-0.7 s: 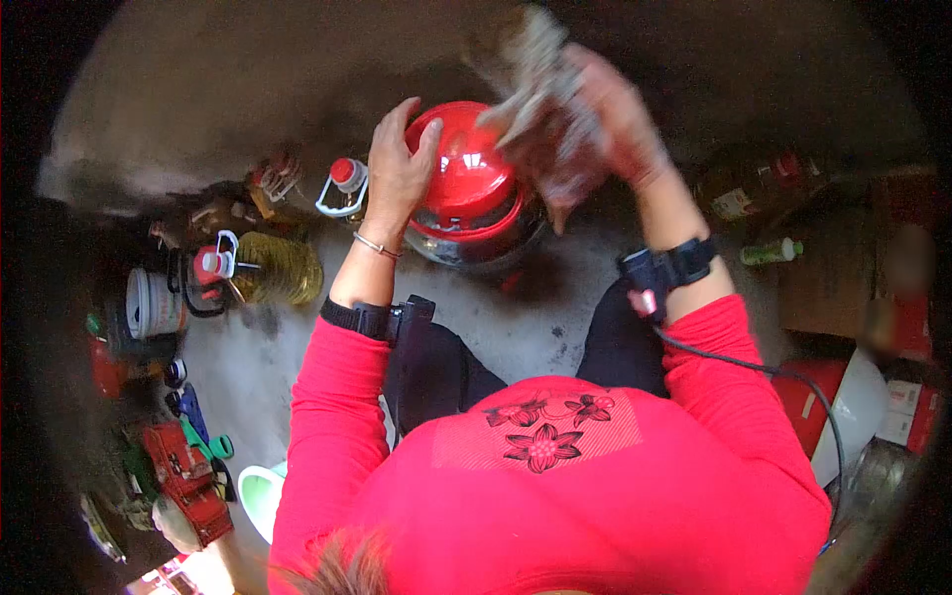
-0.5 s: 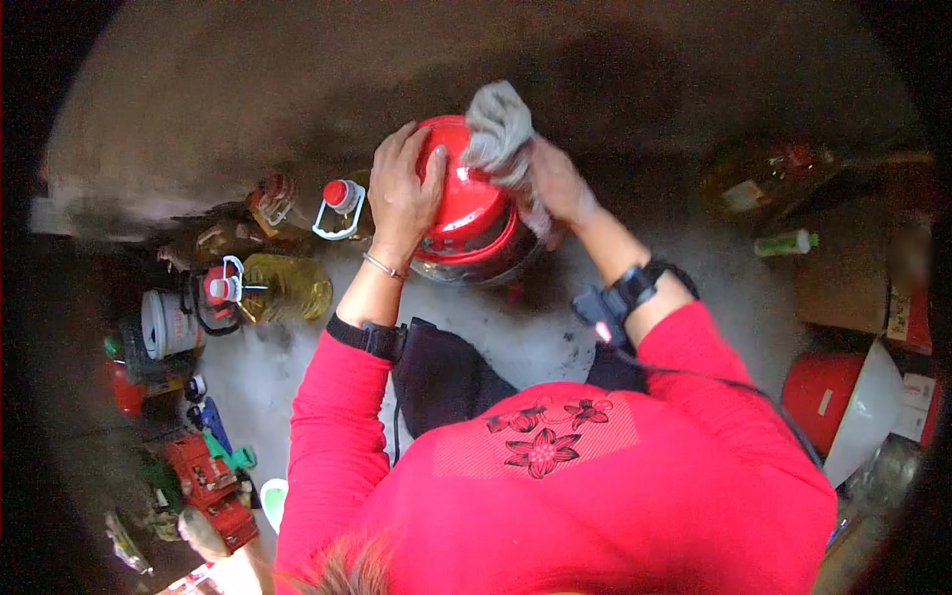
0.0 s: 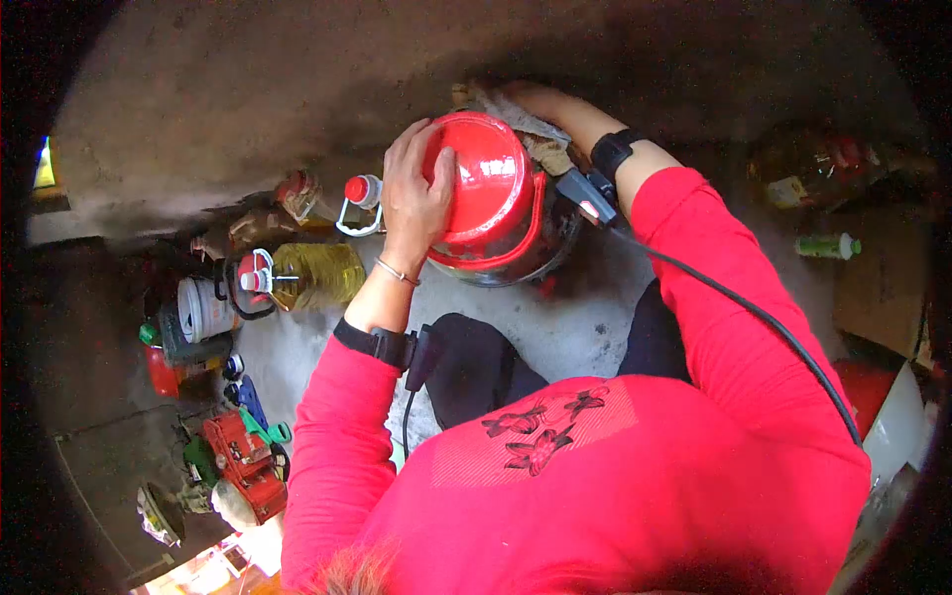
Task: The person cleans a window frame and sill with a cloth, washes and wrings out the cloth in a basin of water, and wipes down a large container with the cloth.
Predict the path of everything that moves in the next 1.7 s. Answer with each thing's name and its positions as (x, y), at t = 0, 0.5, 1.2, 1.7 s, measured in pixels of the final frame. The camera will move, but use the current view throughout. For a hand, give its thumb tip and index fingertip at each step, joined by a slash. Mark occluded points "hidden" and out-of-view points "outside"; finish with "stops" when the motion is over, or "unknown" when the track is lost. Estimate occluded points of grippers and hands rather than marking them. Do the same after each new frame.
grey cleaning cloth: (521, 128) (552, 192) (545, 156) (585, 175)
right hand: (489, 94)/(486, 96) (573, 191)/(568, 170) (521, 121)/(517, 101) (564, 178)/(560, 161)

